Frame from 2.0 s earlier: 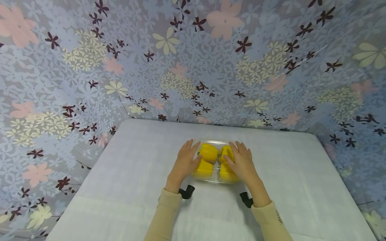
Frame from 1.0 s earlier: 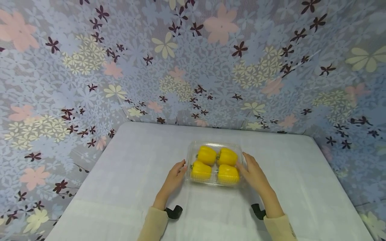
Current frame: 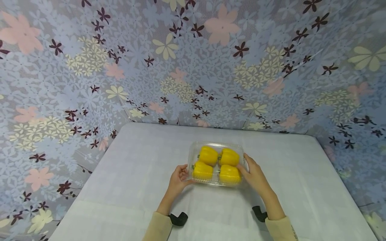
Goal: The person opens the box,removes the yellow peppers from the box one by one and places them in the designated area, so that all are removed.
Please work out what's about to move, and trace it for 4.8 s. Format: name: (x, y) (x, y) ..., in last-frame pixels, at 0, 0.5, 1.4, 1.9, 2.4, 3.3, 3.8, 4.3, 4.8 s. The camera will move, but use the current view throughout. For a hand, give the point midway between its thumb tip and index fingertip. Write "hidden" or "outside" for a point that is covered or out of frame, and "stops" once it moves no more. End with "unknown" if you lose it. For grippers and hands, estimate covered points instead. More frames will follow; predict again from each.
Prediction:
clear plastic clamshell box: (216, 165) (216, 164) (216, 163) (218, 161) (217, 157) (218, 156) (218, 157) (220, 153) (220, 153)
left hand: (197, 172) (195, 171) (194, 167) (196, 159) (195, 158) (195, 158) (195, 158) (198, 154) (198, 154)
right hand: (245, 158) (245, 157) (247, 153) (255, 142) (248, 129) (241, 131) (241, 134) (244, 124) (233, 133)

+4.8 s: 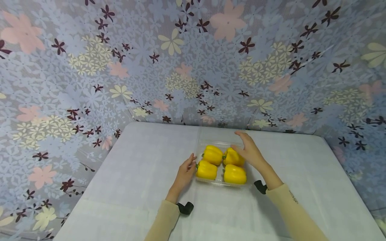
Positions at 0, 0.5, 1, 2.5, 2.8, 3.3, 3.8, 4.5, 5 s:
yellow bell pepper: (234, 157) (234, 157) (234, 156) (233, 152) (235, 149) (245, 145) (263, 147) (263, 158) (262, 160)
right hand: (238, 138) (235, 152) (234, 154) (234, 149) (236, 145) (247, 142) (264, 144) (264, 153) (263, 155)

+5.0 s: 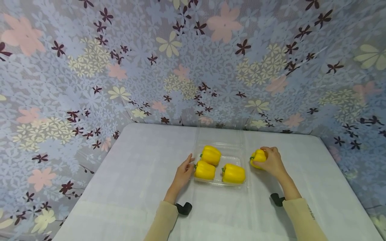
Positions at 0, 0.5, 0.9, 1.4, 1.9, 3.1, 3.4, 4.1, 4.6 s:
yellow bell pepper: (233, 174) (233, 174) (233, 174) (233, 174) (233, 174) (238, 162) (254, 156) (289, 162) (288, 170)
right hand: (261, 155) (261, 152) (251, 151) (231, 166) (230, 170) (238, 156) (254, 149) (290, 154) (288, 162)

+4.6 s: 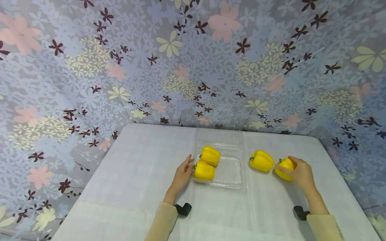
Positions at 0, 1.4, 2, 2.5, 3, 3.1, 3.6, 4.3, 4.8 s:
yellow bell pepper: (204, 171) (204, 171) (204, 170) (203, 168) (203, 168) (204, 168) (204, 167) (221, 162) (245, 163)
right hand: (287, 162) (219, 167) (207, 167) (204, 166) (204, 167) (204, 167) (206, 164) (225, 158) (250, 159)

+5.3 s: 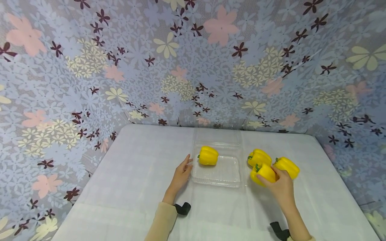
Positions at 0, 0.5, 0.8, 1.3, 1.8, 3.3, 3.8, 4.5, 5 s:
yellow bell pepper: (208, 156) (208, 156) (208, 156) (208, 156) (208, 156) (207, 155) (207, 155) (212, 154) (225, 153)
right hand: (268, 170) (266, 177) (265, 178) (266, 173) (238, 158) (206, 153) (207, 154) (214, 153) (227, 152)

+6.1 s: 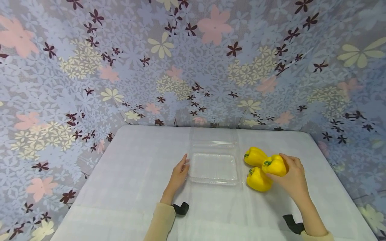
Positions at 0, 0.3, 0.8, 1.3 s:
yellow bell pepper: (275, 166) (286, 175) (284, 186) (281, 186)
right hand: (277, 162) (288, 171) (287, 183) (283, 183)

